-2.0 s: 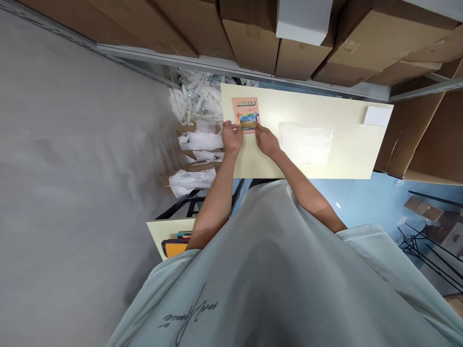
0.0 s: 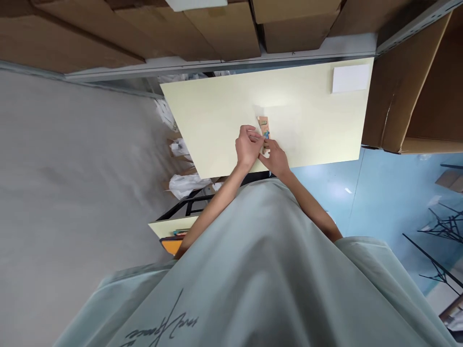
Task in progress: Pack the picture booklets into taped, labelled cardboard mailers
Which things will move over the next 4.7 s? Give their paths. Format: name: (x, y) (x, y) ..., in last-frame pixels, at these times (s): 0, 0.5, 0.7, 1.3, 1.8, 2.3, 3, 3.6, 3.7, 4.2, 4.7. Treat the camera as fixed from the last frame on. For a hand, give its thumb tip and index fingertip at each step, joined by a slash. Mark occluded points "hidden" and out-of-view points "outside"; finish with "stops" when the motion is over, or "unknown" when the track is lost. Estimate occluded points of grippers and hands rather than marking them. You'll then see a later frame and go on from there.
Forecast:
pink picture booklet: (265, 130) (282, 128) (282, 127) (283, 128) (266, 132) (229, 138) (214, 164) (212, 133) (218, 133) (234, 141) (227, 137)
translucent white wrapping sheet: (276, 127) (283, 122) (283, 122) (284, 126) (267, 130) (230, 138) (213, 164) (213, 132) (219, 132) (235, 141) (227, 136)
left hand: (262, 137)/(257, 130) (290, 136)/(291, 134) (289, 137)/(293, 133) (276, 130)/(273, 135) (260, 134)/(256, 139) (246, 139)/(230, 118) (199, 148)/(207, 145) (203, 135)/(211, 132) (208, 133)/(216, 130) (229, 150)/(235, 148) (223, 140)/(224, 135)
right hand: (257, 151)/(259, 140) (295, 140)/(292, 141) (296, 137)/(293, 133) (289, 136)/(289, 135) (279, 124)/(284, 129) (244, 132)/(245, 132) (229, 144)/(232, 144) (228, 131)/(229, 133) (233, 128)/(233, 131) (249, 143)/(247, 142) (234, 141)/(232, 142)

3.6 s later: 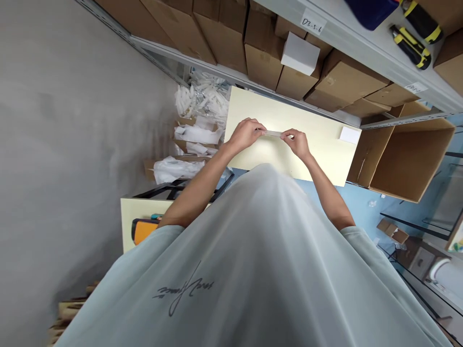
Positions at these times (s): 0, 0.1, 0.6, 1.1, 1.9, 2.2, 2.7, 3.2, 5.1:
pink picture booklet: (272, 134) (271, 136) (268, 146) (267, 141) (241, 110) (243, 112) stops
translucent white wrapping sheet: (272, 134) (271, 136) (268, 146) (267, 141) (242, 108) (244, 110) stops
left hand: (263, 133)/(267, 134) (263, 133)/(268, 134) (260, 151)/(264, 152) (262, 142)/(262, 139) (234, 120)/(234, 115) (233, 122)/(231, 113) (217, 139)/(215, 131) (185, 233)/(183, 227) unknown
right hand: (281, 137)/(279, 138) (281, 137)/(278, 138) (278, 151)/(275, 150) (271, 146)/(266, 146) unknown

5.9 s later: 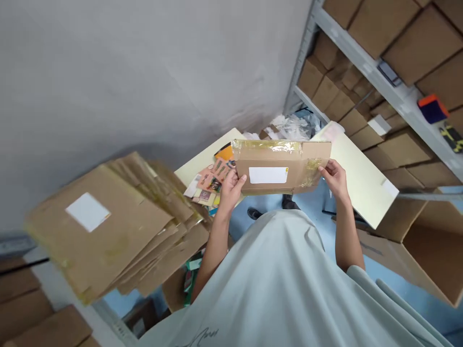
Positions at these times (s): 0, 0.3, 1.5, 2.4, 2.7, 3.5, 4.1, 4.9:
labelled cardboard mailer box: (281, 167) (343, 165) (377, 159) (377, 154) (377, 156) (374, 159) (381, 153) (370, 163)
left hand: (250, 174)/(244, 170) (313, 156)/(313, 154) (362, 150)/(362, 148) (361, 158)/(359, 150) (367, 156)/(364, 145) (362, 154)/(354, 153) (367, 147)/(359, 145) (359, 156)/(348, 154)
right hand: (318, 167)/(318, 161) (366, 176)/(364, 177) (379, 176)/(378, 180) (377, 172)/(372, 176) (375, 171)/(371, 175) (373, 174)/(372, 171) (377, 163)/(378, 164) (369, 174)/(366, 176)

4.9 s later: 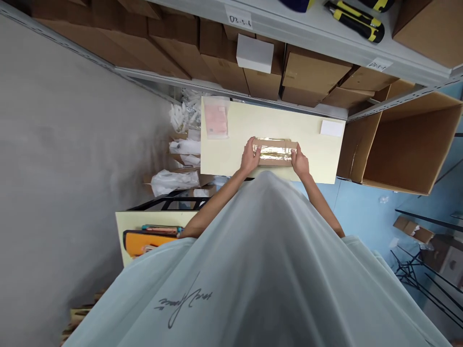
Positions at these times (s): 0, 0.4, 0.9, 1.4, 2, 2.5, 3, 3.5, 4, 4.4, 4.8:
labelled cardboard mailer box: (274, 152) (276, 149) (278, 147) (268, 149) (268, 149) (268, 149) (268, 149) (268, 149) (268, 149) (262, 141) (268, 143)
orange and blue tape dispenser: (295, 5) (295, 5) (295, 5) (295, 5) outside (273, 128) (274, 154) (277, 162) (293, 157) (286, 149) (285, 149)
left hand: (260, 144)/(255, 136) (258, 141)/(257, 133) (260, 137)/(259, 130) (289, 61)/(285, 30) (266, 57)/(268, 36) (269, 147)/(265, 142) (257, 145)/(252, 138) (265, 149)/(258, 147) (248, 141)/(244, 146) (250, 139)/(246, 146) (256, 145)/(251, 147)
right hand: (292, 149)/(296, 143) (295, 150)/(298, 143) (297, 150)/(300, 141) (303, 58)/(307, 30) outside (268, 148)/(268, 138) (269, 167)/(265, 158) (277, 174)/(274, 165) (298, 167)/(303, 169) (288, 157)/(298, 162) (286, 157)/(296, 159)

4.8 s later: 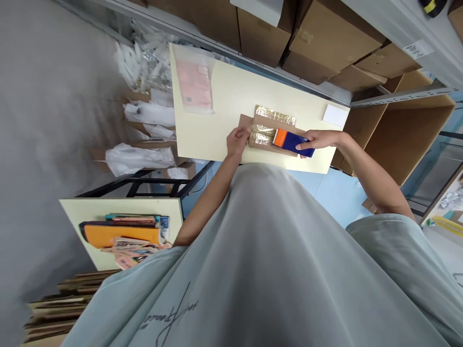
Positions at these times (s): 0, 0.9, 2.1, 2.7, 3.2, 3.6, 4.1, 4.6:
labelled cardboard mailer box: (270, 131) (290, 138) (288, 140) (278, 144) (278, 144) (278, 135) stops
orange and blue tape dispenser: (292, 143) (305, 149) (310, 144) outside outside outside stops
left hand: (251, 128)/(245, 130) (282, 149)/(270, 116) (281, 151)/(270, 116) (344, 67)/outside (301, 69)/(312, 4) (254, 123)/(247, 106) (272, 133)/(258, 125) unknown
right hand: (294, 154)/(301, 154) (316, 159)/(322, 162) (314, 156)/(313, 156) outside outside (314, 115)/(320, 92) (288, 139)/(301, 134) (303, 139)/(299, 137)

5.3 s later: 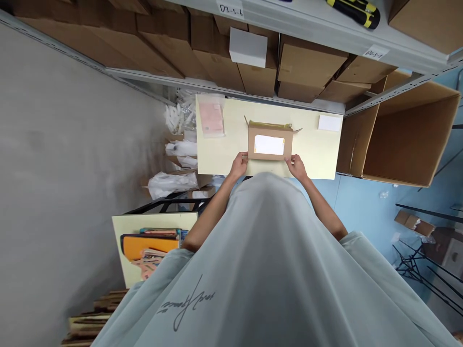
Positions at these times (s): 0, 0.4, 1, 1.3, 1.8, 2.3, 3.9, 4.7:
pink picture booklet: (212, 118) (212, 118) (212, 118) (212, 118) (212, 118) (212, 118) (199, 111) (269, 127)
translucent white wrapping sheet: (212, 116) (212, 116) (212, 116) (212, 116) (212, 116) (212, 116) (197, 106) (269, 127)
left hand: (248, 157)/(249, 155) (247, 137)/(249, 133) (240, 137)/(242, 136) (250, 136)/(251, 132) (252, 147)/(253, 149) (254, 152)/(255, 149) (201, 122)/(201, 117) (259, 129)/(265, 127)
right hand: (283, 155)/(289, 159) (290, 139)/(288, 143) (298, 143)/(292, 142) (295, 140)/(291, 140) (286, 140)/(282, 141) (288, 128)/(282, 128) (199, 118)/(198, 120) (285, 133)/(277, 128)

